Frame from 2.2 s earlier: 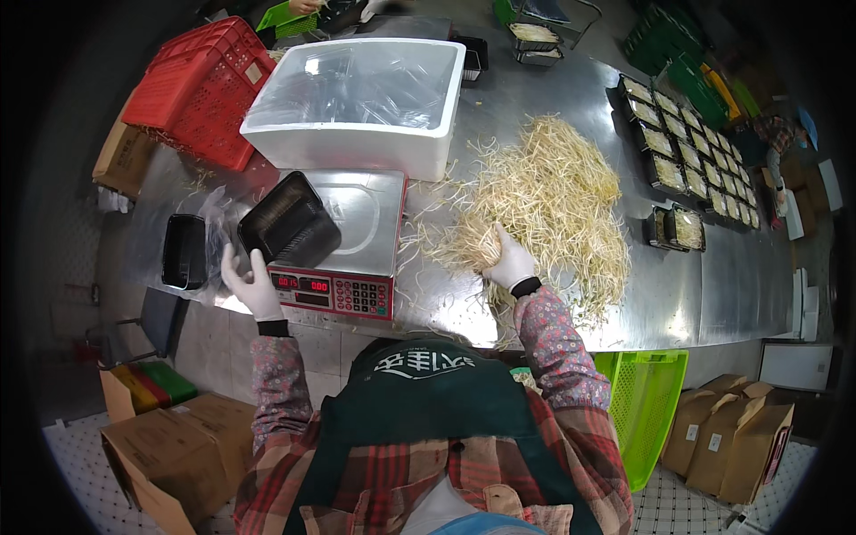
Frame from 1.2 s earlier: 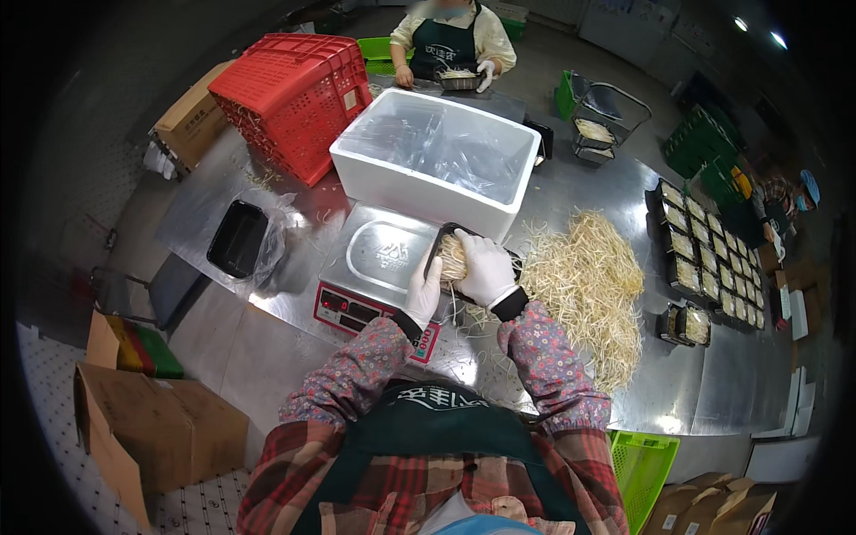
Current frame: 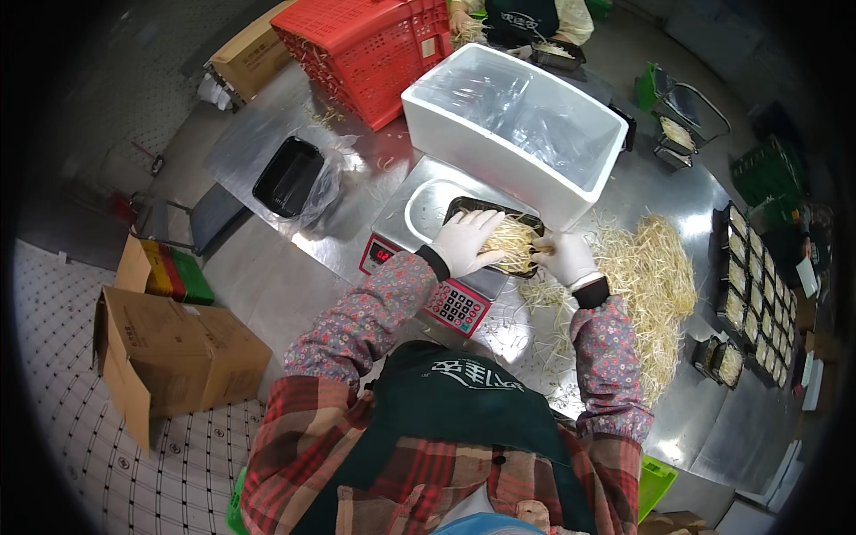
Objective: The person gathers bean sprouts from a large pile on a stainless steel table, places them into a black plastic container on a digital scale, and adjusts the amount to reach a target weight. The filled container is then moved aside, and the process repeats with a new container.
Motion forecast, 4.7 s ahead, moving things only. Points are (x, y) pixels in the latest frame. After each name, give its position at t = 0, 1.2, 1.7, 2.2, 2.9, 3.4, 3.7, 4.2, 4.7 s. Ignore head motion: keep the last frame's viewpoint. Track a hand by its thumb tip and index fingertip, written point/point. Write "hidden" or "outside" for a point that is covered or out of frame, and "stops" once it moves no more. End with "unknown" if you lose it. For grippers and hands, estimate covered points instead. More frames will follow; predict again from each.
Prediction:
bunch of bean sprouts: (506, 242) (493, 239) (484, 237) stops
small handful of bean sprouts: hidden hidden hidden (573, 320) (545, 322) (556, 340) (559, 323) (549, 325) (552, 320)
left hand: (500, 256)/(499, 213) (485, 255)/(491, 200) (517, 308)/(530, 284) (528, 345)/(548, 304) (529, 319)/(536, 309) (540, 335)/(553, 323) (526, 340)/(553, 298) (533, 320)/(543, 313) (524, 334)/(535, 317)
right hand: (533, 260)/(539, 243) (575, 256)/(592, 245) (619, 284)/(627, 273) (609, 338)/(633, 296) (596, 353)/(602, 347) (596, 339)/(601, 329) (562, 353)/(598, 319) (605, 342)/(610, 339) (553, 345)/(583, 319)

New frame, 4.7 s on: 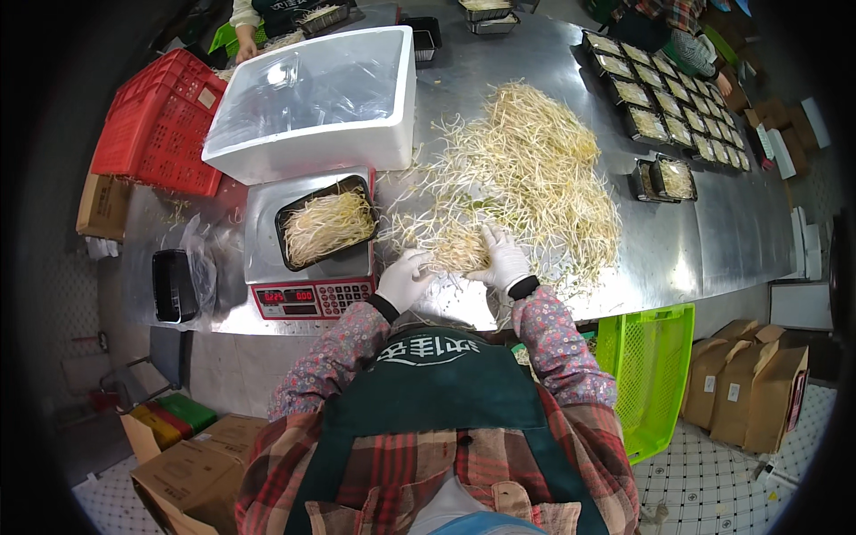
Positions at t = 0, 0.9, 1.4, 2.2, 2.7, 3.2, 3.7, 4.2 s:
small handful of bean sprouts: (455, 249) (528, 207) (331, 211) hidden hidden hidden hidden hidden
left hand: (432, 280)/(432, 257) (349, 292)/(346, 270) (265, 240)/(255, 219) (327, 236)/(309, 205) (309, 240)/(294, 202) (305, 234)/(292, 208) (296, 231)/(281, 201) (339, 234)/(326, 204)
right hand: (474, 269)/(487, 227) (529, 217)/(535, 204) (345, 208)/(332, 185) (345, 234)/(327, 199) (412, 177)/(411, 169) (336, 218)/(328, 194) (352, 193)/(348, 167) (312, 232)/(332, 204)

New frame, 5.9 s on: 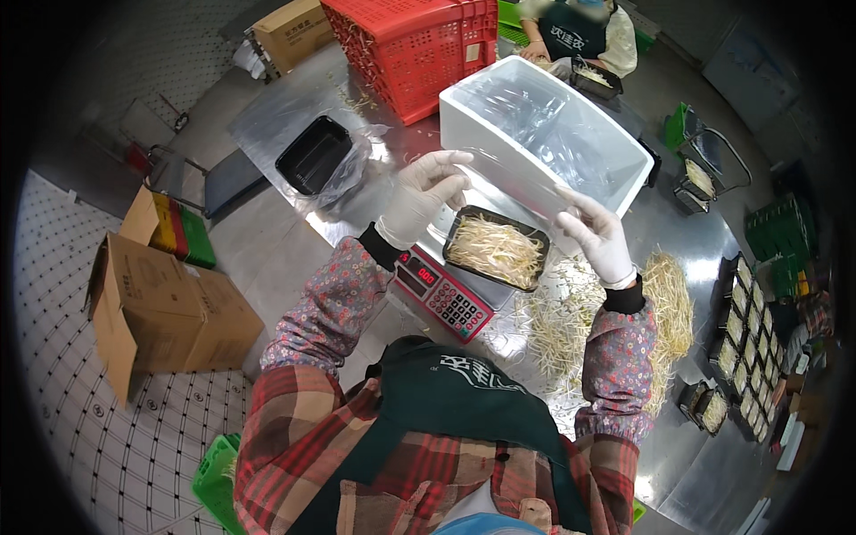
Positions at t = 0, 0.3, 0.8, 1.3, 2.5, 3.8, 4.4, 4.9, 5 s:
clear plastic lid: (515, 181) (449, 182) (493, 202) (491, 245) (492, 240) (502, 235) (488, 239) stops
bunch of bean sprouts: (495, 250) (495, 250) (495, 250) (491, 250) (492, 241) (502, 237) (488, 242) (480, 238) (479, 239)
left hand: (461, 182)/(468, 160) (414, 187)/(415, 174) (416, 210)/(414, 186) (461, 203)/(459, 188) (446, 244)/(441, 246) (480, 199)/(480, 172) (451, 227)/(445, 209) (467, 224)/(464, 205) (465, 219)/(456, 197)
right hand: (562, 218)/(558, 190) (486, 266)/(509, 228) (560, 245)/(588, 209) (537, 230)/(544, 230) (523, 276)/(536, 280) (544, 265)/(544, 259) (531, 230)/(532, 232) (488, 200)/(495, 202) (492, 202)/(500, 203)

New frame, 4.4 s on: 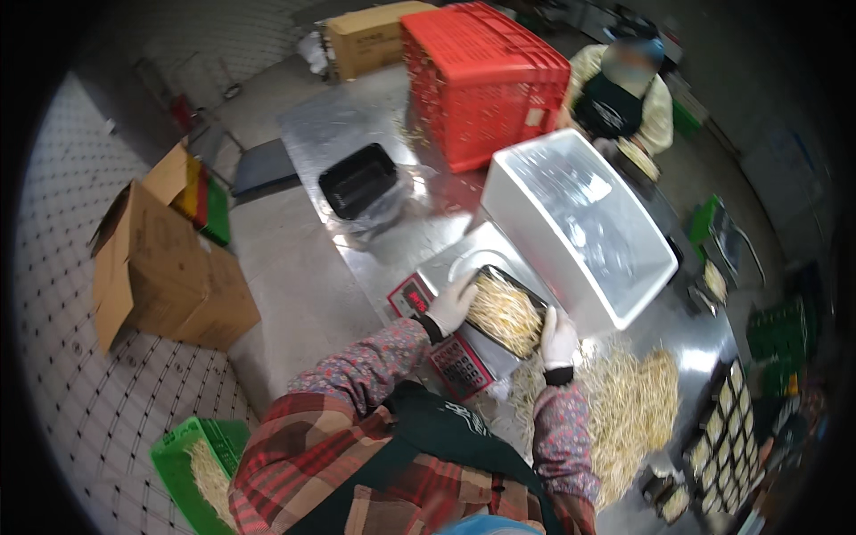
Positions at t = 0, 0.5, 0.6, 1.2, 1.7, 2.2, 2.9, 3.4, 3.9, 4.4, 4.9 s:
black plastic tray: (507, 313) (511, 309) (511, 309) (527, 353) (604, 446) (679, 521) (687, 515) stops
black plastic tray: (358, 181) (358, 181) (358, 181) (354, 154) (471, 269) (504, 285) (480, 272) stops
clear plastic lid: (507, 312) (508, 307) (506, 307) (527, 351) (606, 447) (680, 520) (688, 514) stops
bunch of bean sprouts: (507, 314) (503, 309) (502, 309) (527, 353) (603, 447) (679, 521) (687, 515) stops
bunch of bean sprouts: hidden hidden hidden hidden hidden hidden (655, 381) (652, 388) (667, 410) (600, 419) (555, 410)
left hand: (474, 289)/(473, 269) (491, 290)/(492, 270) (491, 285)/(487, 261) (360, 182)/(357, 183) (437, 278)/(457, 258) (524, 340)/(540, 337) (533, 397)/(544, 395) (525, 413)/(535, 409) (507, 423)/(513, 416) (499, 424)/(507, 419) (552, 399)/(547, 400)
right hand: (548, 309)/(549, 310) (517, 273)/(522, 274) (520, 274)/(526, 276) (561, 366)/(558, 369) (607, 466)/(605, 462) (665, 523)/(663, 525) (643, 394)/(670, 385) (646, 401)/(662, 395) (654, 431)/(669, 420) (591, 439)/(607, 439) (546, 421)/(564, 423)

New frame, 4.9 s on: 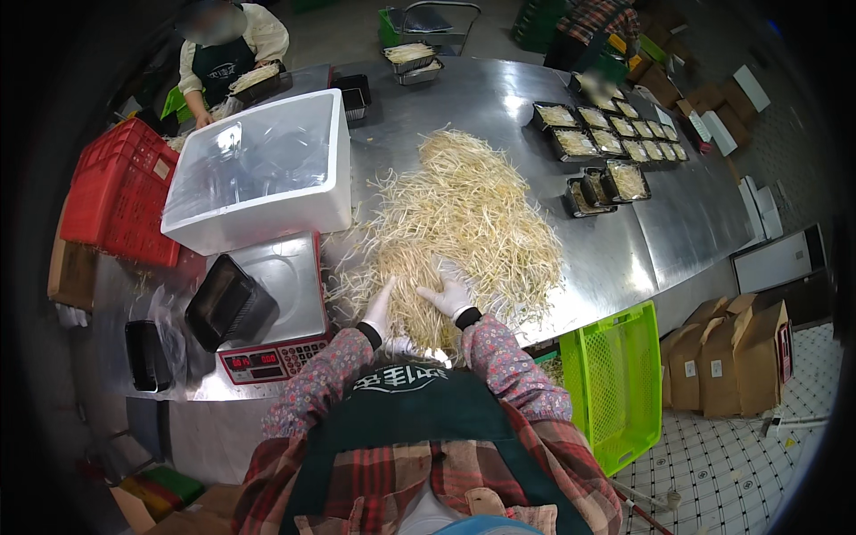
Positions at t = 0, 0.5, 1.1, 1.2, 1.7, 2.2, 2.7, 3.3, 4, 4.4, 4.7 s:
bunch of bean sprouts: (412, 278) (402, 306) (390, 306) (382, 303) (379, 306) (377, 305) (376, 306) (385, 312) (394, 313) (392, 308) (422, 278)
left hand: (393, 278)/(402, 281) (383, 299)/(381, 291) (368, 316)/(361, 301) (366, 320)/(360, 300) (367, 328)/(359, 300) (370, 319)/(361, 298) (365, 318)/(345, 301) (361, 316)/(349, 301) (366, 319)/(355, 301) (370, 311)/(363, 297) (420, 277)/(407, 266)
right hand: (415, 293)/(436, 272) (488, 283)/(493, 268) (448, 289)/(460, 262) (415, 310)/(414, 278) (408, 318)/(405, 298) (398, 326)/(395, 299) (392, 322)/(394, 293) (476, 305)/(497, 281) (489, 321)/(516, 298) (482, 294)/(507, 261) (429, 283)/(444, 260)

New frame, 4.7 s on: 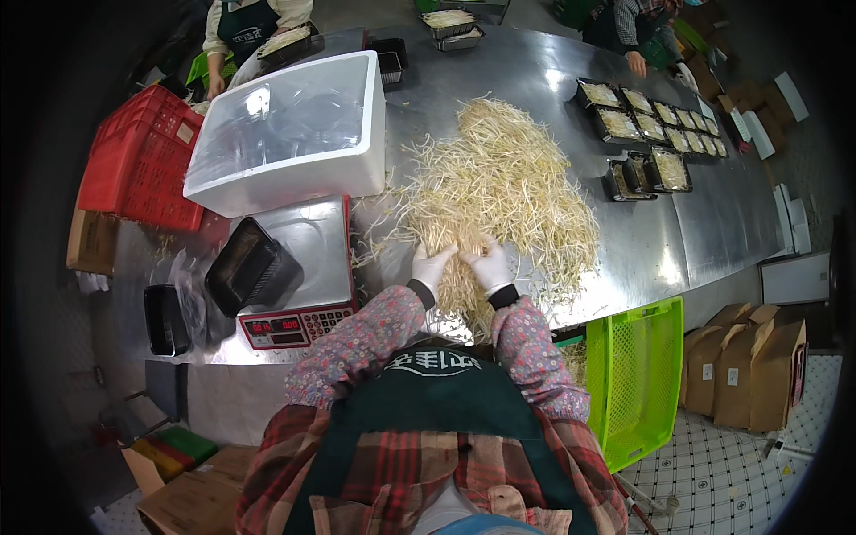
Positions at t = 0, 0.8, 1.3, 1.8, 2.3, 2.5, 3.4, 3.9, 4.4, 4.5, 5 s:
bunch of bean sprouts: (455, 249) (444, 261) (434, 275) (456, 210) (440, 279) (444, 272) (449, 283) (461, 283) (440, 278) (435, 279) (419, 269)
left hand: (453, 248)/(440, 236) (426, 266)/(425, 254) (418, 323)/(418, 305) (433, 218)/(433, 195) (419, 294)/(421, 256) (421, 284)/(420, 264) (428, 312)/(443, 256) (431, 292)/(431, 273) (418, 319)/(415, 265) (414, 317)/(388, 273) (410, 305)/(403, 282)
right hand: (462, 255)/(478, 232) (463, 244)/(474, 228) (459, 274)/(480, 231) (477, 223)/(477, 188) (466, 308)/(459, 252) (466, 282)/(463, 255) (467, 316)/(471, 248) (497, 283)/(498, 270) (469, 281)/(471, 240) (465, 275)/(477, 231) (438, 297)/(444, 244)

